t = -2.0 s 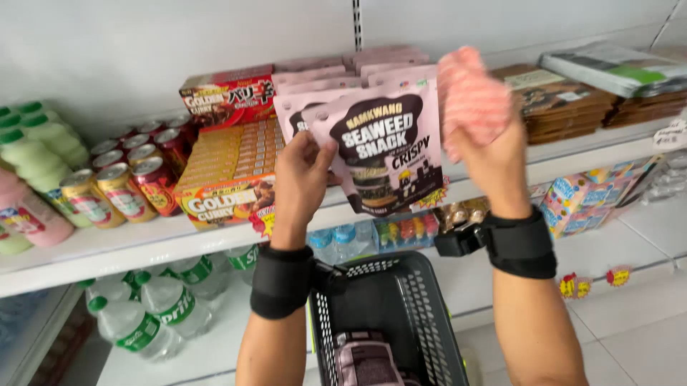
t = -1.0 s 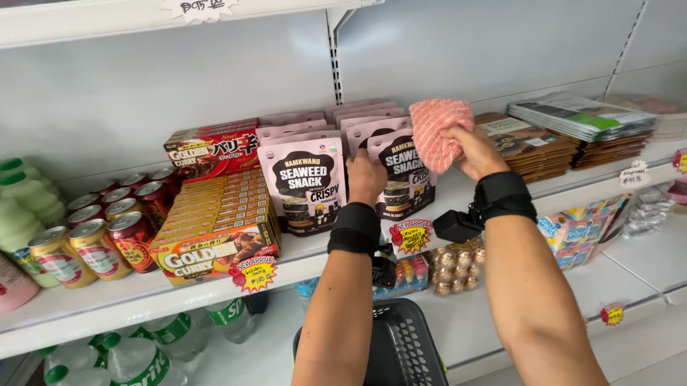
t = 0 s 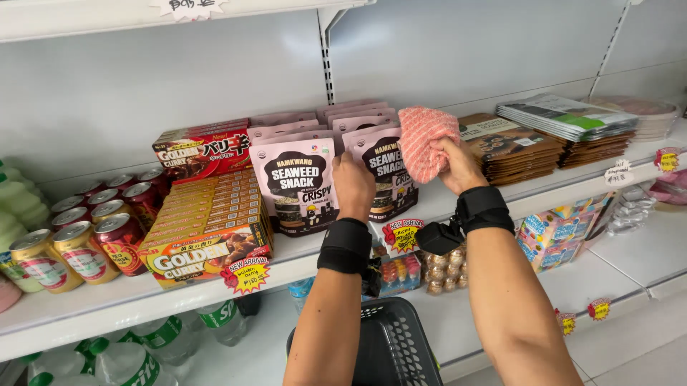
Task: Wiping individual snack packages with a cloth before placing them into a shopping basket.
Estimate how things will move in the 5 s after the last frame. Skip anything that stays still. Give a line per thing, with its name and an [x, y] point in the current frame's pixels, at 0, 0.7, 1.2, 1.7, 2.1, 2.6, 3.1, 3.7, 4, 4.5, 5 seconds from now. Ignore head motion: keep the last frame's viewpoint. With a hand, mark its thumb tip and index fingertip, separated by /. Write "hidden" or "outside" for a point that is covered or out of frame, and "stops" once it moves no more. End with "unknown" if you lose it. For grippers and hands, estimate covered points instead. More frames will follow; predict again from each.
pink striped cloth: [427, 142] [405, 248] [393, 374] outside outside [429, 357] [355, 319] [308, 362] [359, 292] [342, 265] [302, 241]
pink seaweed snack pouch: [384, 172] [407, 195] stops
pink seaweed snack pouch: hidden hidden outside outside outside [370, 356] [319, 327] [290, 314] [319, 320] [310, 284] [297, 242]
left hand: [358, 164]/[352, 154] [382, 255]/[376, 235] [377, 365]/[373, 370] outside outside [350, 375]/[352, 356] [327, 340]/[322, 352] [305, 343]/[298, 341] [313, 335]/[320, 331] [288, 309]/[293, 292] [286, 271]/[295, 258]
right hand: [435, 141]/[430, 129] [405, 277]/[404, 227] [388, 365]/[382, 365] outside outside [442, 340]/[422, 334] [345, 333]/[351, 312] [317, 377]/[301, 362] [355, 311]/[356, 279] [339, 289]/[330, 264] [302, 264]/[295, 236]

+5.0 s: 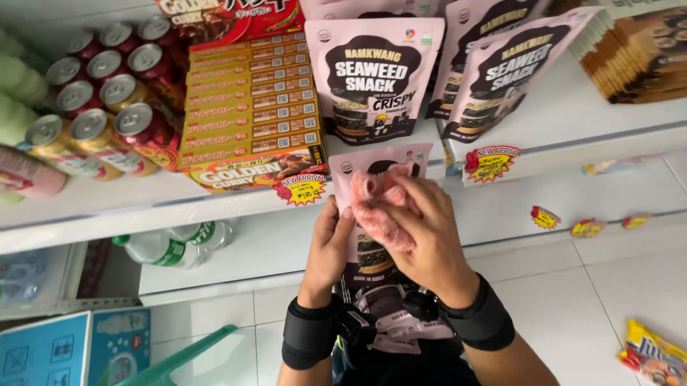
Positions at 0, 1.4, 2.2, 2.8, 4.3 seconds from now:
pink striped cloth: [380, 206] [471, 161] [503, 188] hidden [362, 304]
pink seaweed snack pouch: [376, 209] [393, 169] [416, 195] [441, 221] [313, 320]
left hand: [350, 211]/[359, 194] [336, 177]/[341, 152] [342, 188]/[351, 180] [376, 210]/[348, 190] [307, 319]/[329, 276]
right hand: [377, 230]/[375, 202] [459, 188]/[459, 162] [494, 195]/[498, 158] [471, 221]/[446, 199] [358, 330]/[346, 308]

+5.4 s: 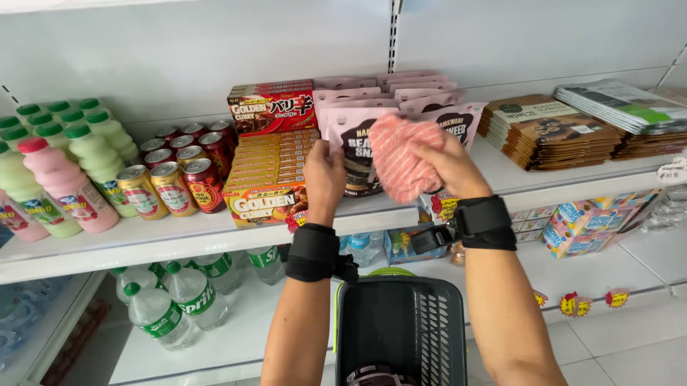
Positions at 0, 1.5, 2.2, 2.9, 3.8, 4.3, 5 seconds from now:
pink striped cloth: [406, 158] [402, 164] [397, 236] [416, 345] [434, 377] [446, 349] [423, 329]
pink seaweed snack pouch: [360, 150] [358, 157] [366, 172] stops
pink seaweed snack pouch: hidden hidden outside outside [401, 383] [399, 321] [375, 326]
left hand: [340, 149]/[332, 155] [380, 190]/[377, 185] [391, 242]/[385, 218] [391, 329]/[391, 334] [386, 383]/outside [364, 330]/[381, 323] [347, 308]/[351, 319]
right hand: [415, 145]/[410, 132] [407, 170]/[407, 157] [396, 252]/[394, 242] [413, 338]/[406, 336] [436, 361]/[426, 363] [449, 331]/[438, 327] [436, 325]/[411, 316]

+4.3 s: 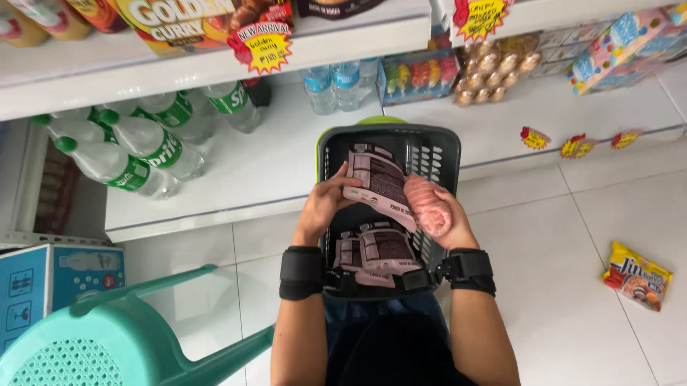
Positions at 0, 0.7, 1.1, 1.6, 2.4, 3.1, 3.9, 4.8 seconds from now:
pink striped cloth: [427, 206] [406, 199] [383, 187] [330, 197] [368, 150] [374, 125] [379, 125] [396, 187]
pink seaweed snack pouch: [379, 184] [347, 198] [334, 199] [304, 157] [329, 181] [331, 175] [321, 174] [335, 180]
left hand: [338, 191]/[359, 183] [315, 172]/[320, 183] [315, 180]/[331, 184] [272, 160]/[297, 163] [290, 192]/[305, 195] [297, 172]/[322, 176] [283, 169]/[311, 171] [288, 156]/[271, 142]
right hand: [435, 189]/[423, 184] [423, 197]/[392, 183] [381, 194]/[375, 173] [342, 220]/[322, 192] [358, 185]/[354, 151] [363, 160]/[367, 122] [371, 151]/[381, 111] [366, 189]/[364, 175]

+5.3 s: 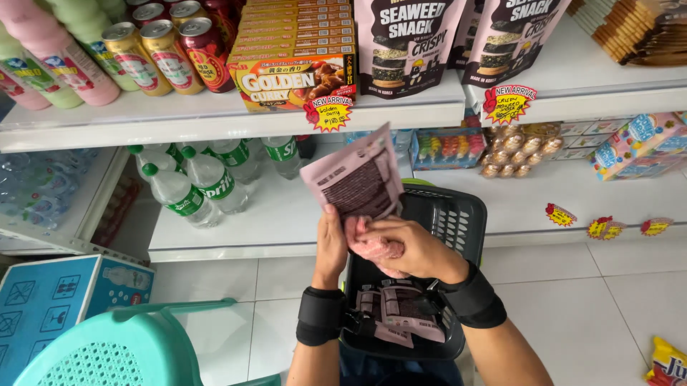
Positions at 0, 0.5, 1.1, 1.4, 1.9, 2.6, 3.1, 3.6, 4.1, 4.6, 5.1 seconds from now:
pink striped cloth: [372, 244] [402, 177] [406, 180] [392, 195] [418, 192] [612, 40] outside [625, 8] [608, 10] [580, 30] [571, 36]
pink seaweed snack pouch: [357, 180] [378, 212] [384, 214] [372, 167] [379, 153] [487, 13] outside [554, 12] [543, 13] [523, 26] [523, 16]
left hand: [328, 210]/[352, 206] [368, 216]/[381, 210] [373, 218]/[388, 216] [356, 202]/[366, 178] [366, 182]/[350, 150] [422, 59]/[417, 66] [497, 6]/[492, 12] [499, 36]/[490, 28] [489, 40]/[481, 30] [476, 50]/[469, 47] [479, 45]/[475, 52]
right hand: [378, 258]/[364, 232] [401, 194]/[405, 171] [404, 197]/[415, 170] [363, 232]/[390, 182] [405, 207]/[411, 183] [627, 42]/outside outside outside [623, 2]/outside [595, 23]/[589, 8] [590, 30]/[588, 9]

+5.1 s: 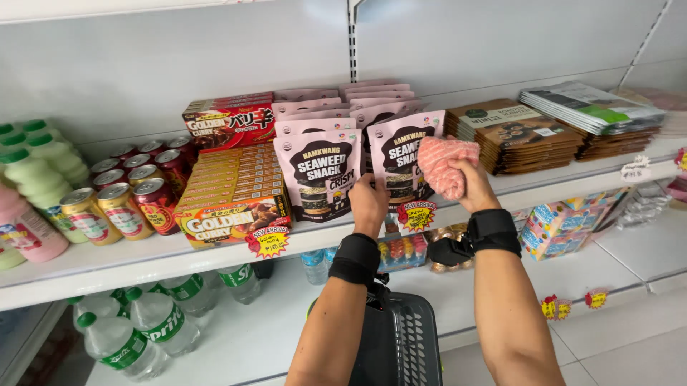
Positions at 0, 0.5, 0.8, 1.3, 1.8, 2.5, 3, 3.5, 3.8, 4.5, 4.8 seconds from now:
pink striped cloth: [445, 165] [463, 175] [437, 231] [390, 339] outside outside [424, 348] [409, 359] [390, 315] [343, 339] [361, 330]
pink seaweed snack pouch: [405, 158] [411, 163] [419, 169] stops
pink seaweed snack pouch: outside outside outside outside outside outside [372, 341] [360, 334] [359, 339] [352, 311] [330, 316]
left hand: [381, 178]/[381, 182] [382, 184]/[375, 177] [392, 238]/[389, 218] [371, 334]/[374, 337] outside outside [361, 351]/[357, 356] [341, 334]/[350, 330] [354, 337]/[360, 329] [342, 335]/[351, 323] [309, 333]/[324, 338]
right hand: [455, 161]/[450, 147] [467, 172]/[469, 158] [440, 231]/[447, 213] [381, 334]/[377, 330] [409, 385]/outside [415, 375]/[411, 385] [428, 340]/[419, 333] [412, 350]/[404, 341] [378, 330]/[377, 307] [346, 353]/[336, 322] [364, 345]/[360, 316]

